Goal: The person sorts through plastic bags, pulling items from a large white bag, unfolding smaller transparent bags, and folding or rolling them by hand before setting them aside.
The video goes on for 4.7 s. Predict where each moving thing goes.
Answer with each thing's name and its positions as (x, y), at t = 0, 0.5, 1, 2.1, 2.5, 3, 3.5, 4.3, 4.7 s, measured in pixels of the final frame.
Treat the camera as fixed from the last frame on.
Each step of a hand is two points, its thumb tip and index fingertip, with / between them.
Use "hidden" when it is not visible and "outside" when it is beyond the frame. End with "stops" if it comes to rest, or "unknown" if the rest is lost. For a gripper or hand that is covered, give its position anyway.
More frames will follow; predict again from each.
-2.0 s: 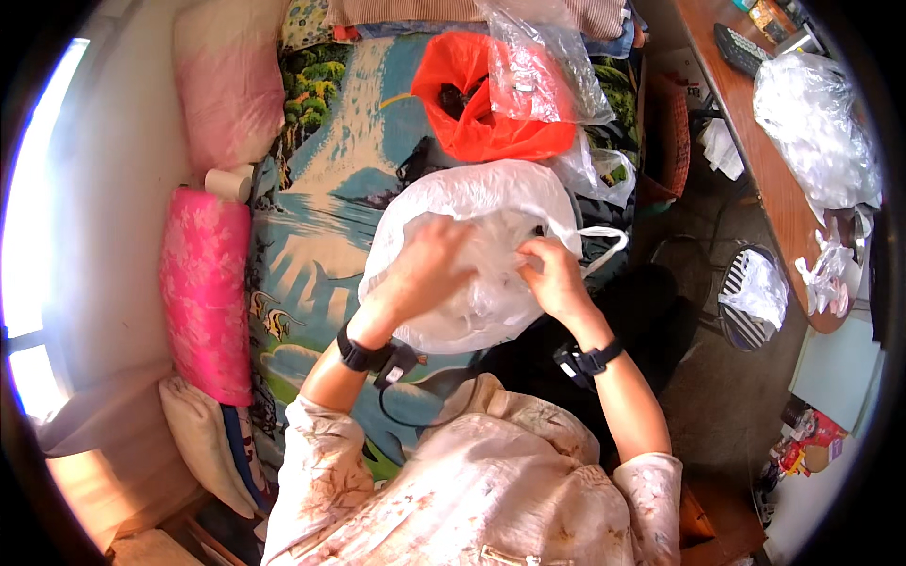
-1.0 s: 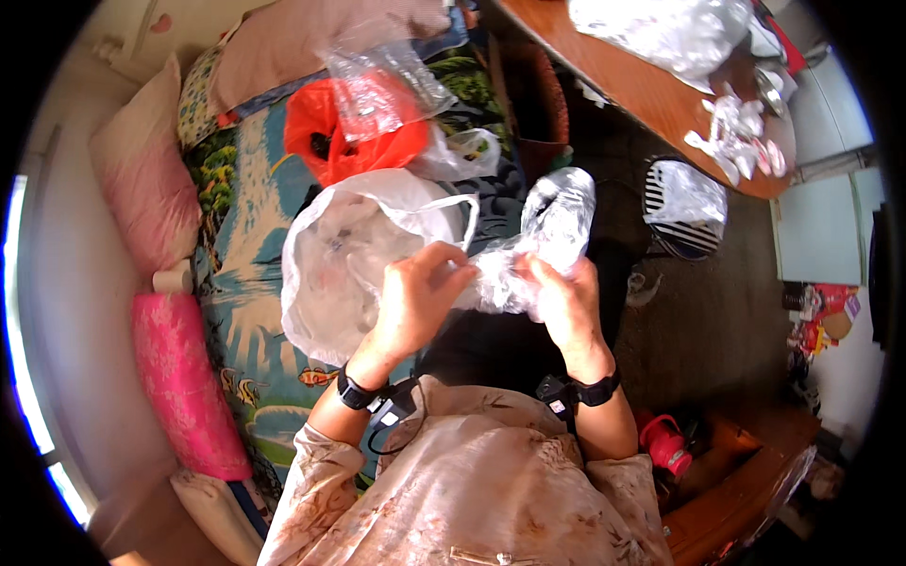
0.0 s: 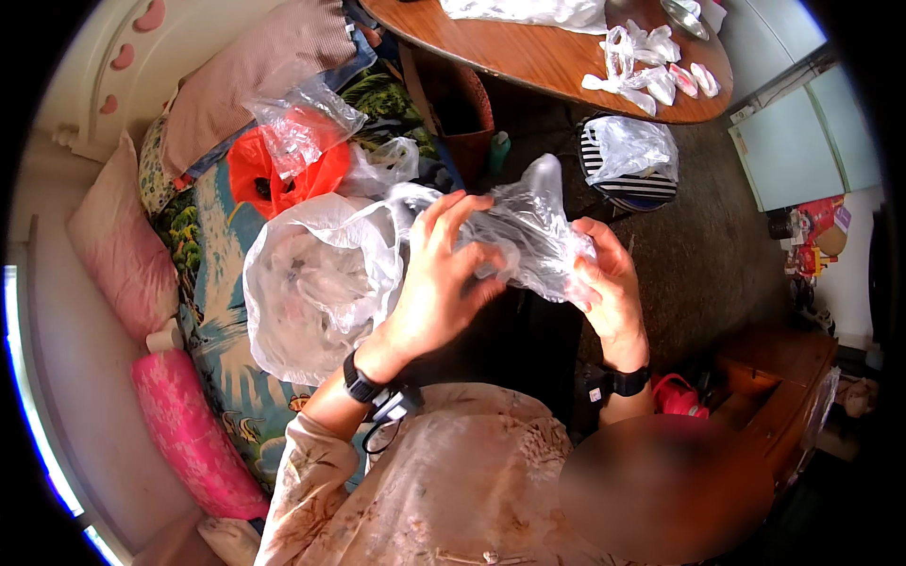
small clear plastic bag: (524, 238) (541, 259) (513, 296) (548, 258) (555, 275) (556, 277) (548, 277) (562, 289) (559, 284)
left hand: (491, 277)/(492, 247) (509, 289)/(517, 261) (517, 257)/(515, 247) (500, 294)/(498, 290) (521, 311)/(526, 282) (493, 300)/(494, 297) (474, 301)/(476, 296) (554, 284)/(550, 275) (531, 265)/(529, 227)
right hand: (577, 257)/(575, 220) (597, 266)/(589, 235) (535, 275)/(543, 237) (608, 237)/(596, 240) (601, 250)/(592, 257) (608, 291)/(599, 296) (601, 317)/(606, 307) (598, 296)/(617, 287) (611, 296)/(622, 286)

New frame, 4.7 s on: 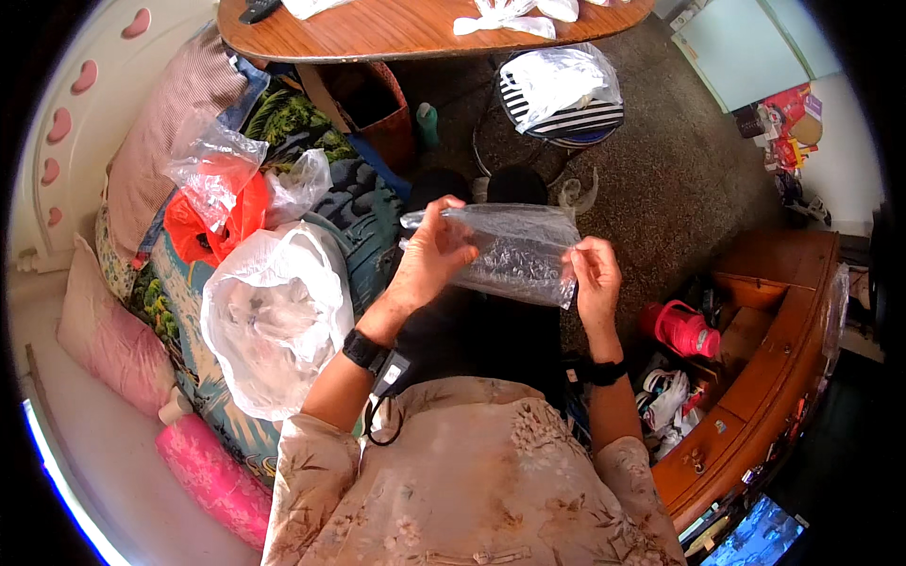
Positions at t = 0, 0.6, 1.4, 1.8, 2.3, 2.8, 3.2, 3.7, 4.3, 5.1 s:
small clear plastic bag: (510, 253) (493, 250) (472, 261) (465, 261) (479, 277) (474, 302) (473, 247) (472, 268) (458, 247) (450, 182)
left hand: (471, 242)/(459, 202) (435, 232)/(430, 227) (423, 258)/(431, 243) (384, 260)/(391, 271) (462, 267)/(455, 264) (459, 299)/(449, 289) (479, 266)/(464, 265) (472, 246)/(475, 258) (458, 225)/(453, 229) (470, 259)/(460, 225)
right hand: (573, 250)/(583, 235) (553, 254)/(551, 242) (553, 248)/(541, 227) (561, 262)/(550, 282) (535, 280)/(524, 267) (479, 305)/(474, 307) (527, 215)/(505, 228) (495, 259)/(482, 269) (481, 265)/(458, 237) (472, 224)/(480, 215)

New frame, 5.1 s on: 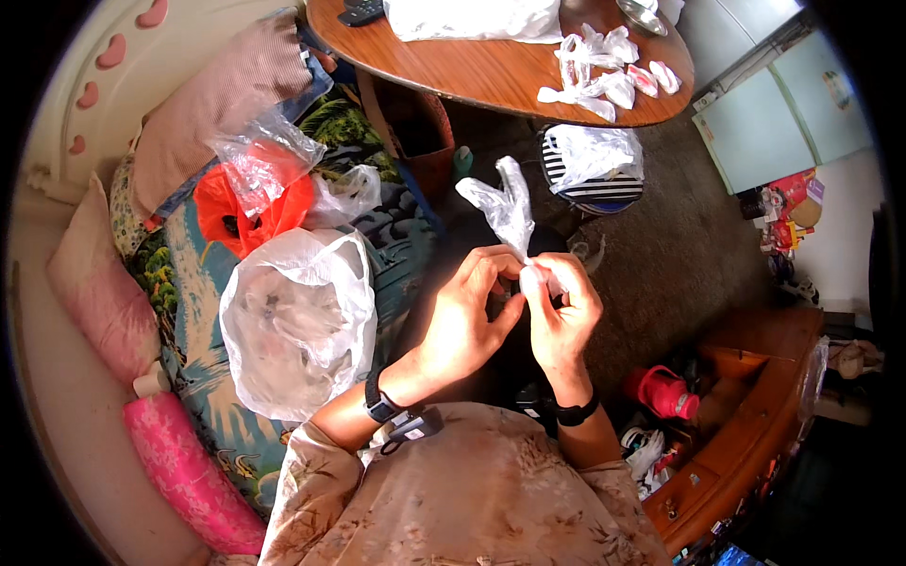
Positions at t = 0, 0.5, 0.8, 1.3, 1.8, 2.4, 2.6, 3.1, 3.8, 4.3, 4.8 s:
small clear plastic bag: (515, 226) (518, 233) (516, 243) (518, 269) (512, 253) outside hidden hidden hidden hidden hidden
small clear plastic bag: hidden hidden hidden hidden hidden hidden hidden hidden (404, 268) (453, 263) (455, 281)
left hand: (517, 295)/(519, 264) (514, 282)/(513, 272) (504, 286)/(503, 277) (508, 283)/(507, 264) (497, 279)/(494, 267) (316, 279)/(317, 262) (275, 320)/(291, 320) (297, 332)/(295, 327) (310, 311)/(294, 275) (363, 267)/(392, 263) (386, 259)/(382, 262)
right hand: (527, 266)/(535, 259) (525, 277)/(529, 263) (526, 287)/(529, 280) (543, 296)/(536, 273) (523, 273)/(528, 267) outside outside (343, 345)/(330, 329) (456, 244)/(450, 246) (561, 250)/(570, 223) (561, 263)/(559, 258)

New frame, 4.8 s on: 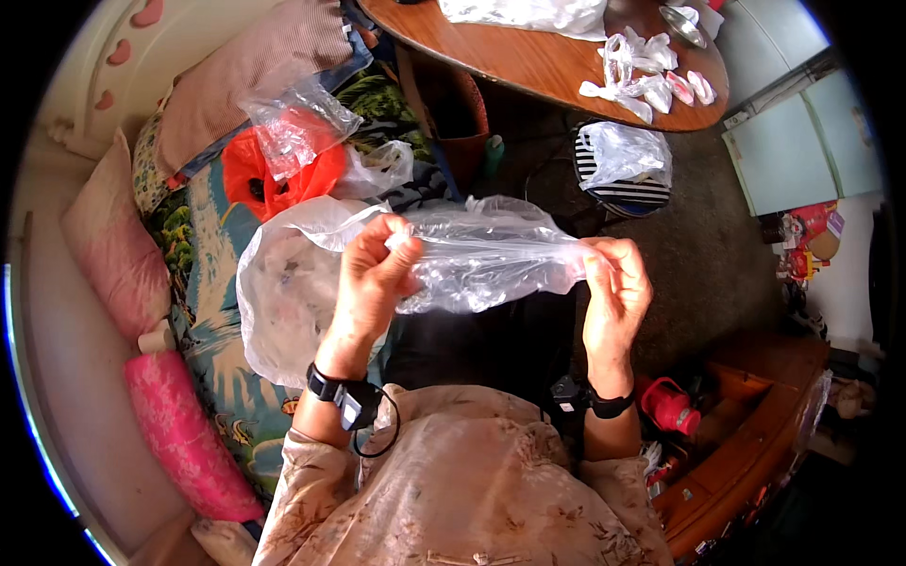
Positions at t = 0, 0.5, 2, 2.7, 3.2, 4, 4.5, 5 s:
small clear plastic bag: (484, 258) (483, 287) (475, 262) (494, 239) (490, 230) (502, 243) (495, 250) (497, 261)
left hand: (416, 229)/(411, 232) (371, 270)/(362, 253) (397, 203)/(420, 188) (466, 230)/(457, 231) (451, 220)/(441, 223) (455, 223)/(439, 200) (443, 239)/(449, 224) (441, 222)/(440, 215)
right hand: (590, 251)/(589, 245) (590, 297)/(594, 295) (545, 251)/(558, 252) (543, 216)/(544, 201) (550, 226)/(542, 223) (567, 233)/(574, 208) (552, 257)/(557, 245) (568, 247)/(570, 241)

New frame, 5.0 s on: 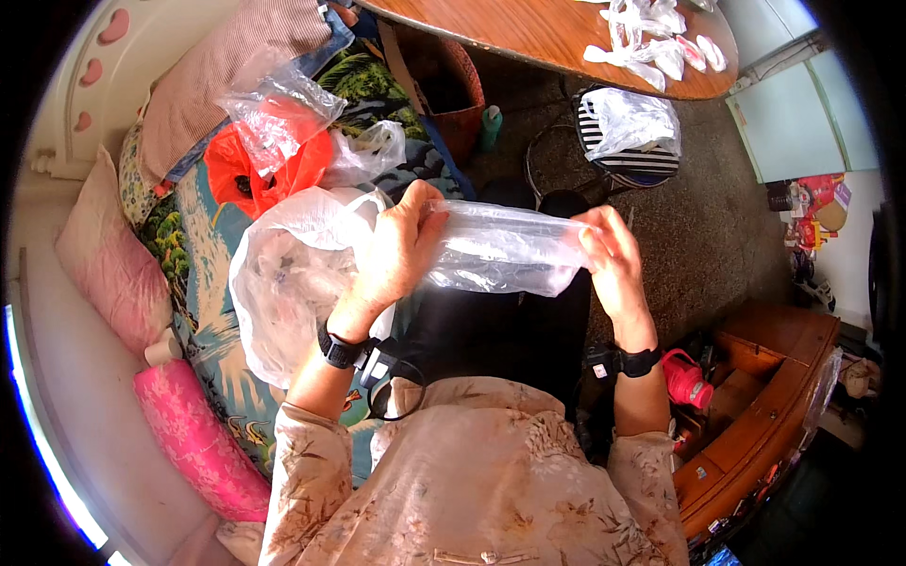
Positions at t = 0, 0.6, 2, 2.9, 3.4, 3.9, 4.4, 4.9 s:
small clear plastic bag: (503, 248) (501, 255) (537, 287) (521, 272) (535, 261) (523, 270) (526, 270) (512, 239)
left hand: (439, 209)/(437, 201) (397, 206)/(403, 195) (521, 289)/(517, 270) (496, 265)/(484, 269) (522, 278)/(524, 271) (526, 253)/(519, 253) (520, 246)/(509, 244) (474, 243)/(471, 209)
right hand: (579, 229)/(581, 222) (614, 248)/(601, 264) (573, 290)/(566, 300) (559, 274)/(552, 303) (537, 258)/(533, 257) (546, 258)/(530, 265) (528, 280)/(528, 253) (546, 256)/(545, 244)

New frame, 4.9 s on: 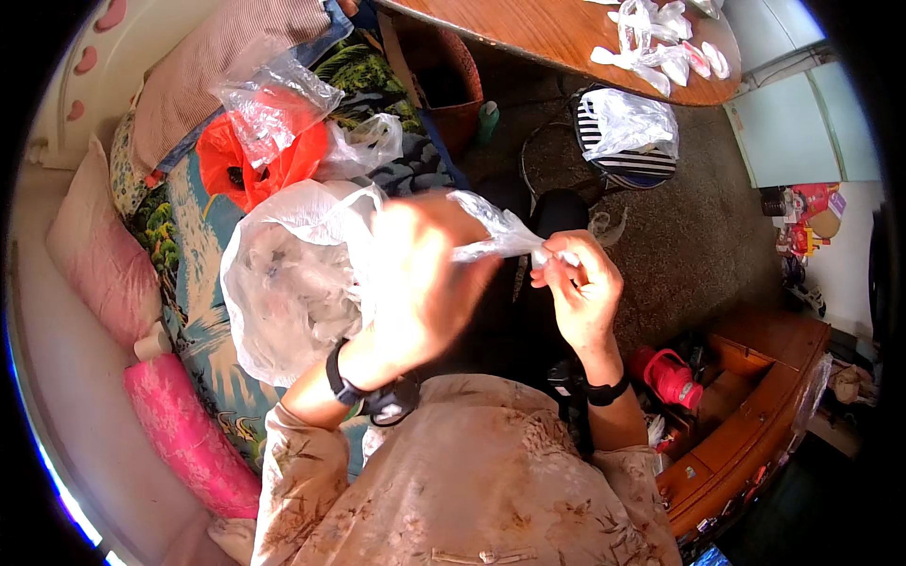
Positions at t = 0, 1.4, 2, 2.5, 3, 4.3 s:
small clear plastic bag: (512, 239) (532, 263) (522, 240) (510, 189) hidden hidden
left hand: (474, 242)/(473, 208) (507, 261)/(518, 246) (504, 257)/(506, 235) (464, 204)/(464, 199) (356, 238)/(359, 224) (228, 292)/(246, 291)
right hand: (545, 257)/(544, 245) (556, 262)/(557, 246) (539, 256)/(540, 222) (549, 192)/(564, 199) unknown

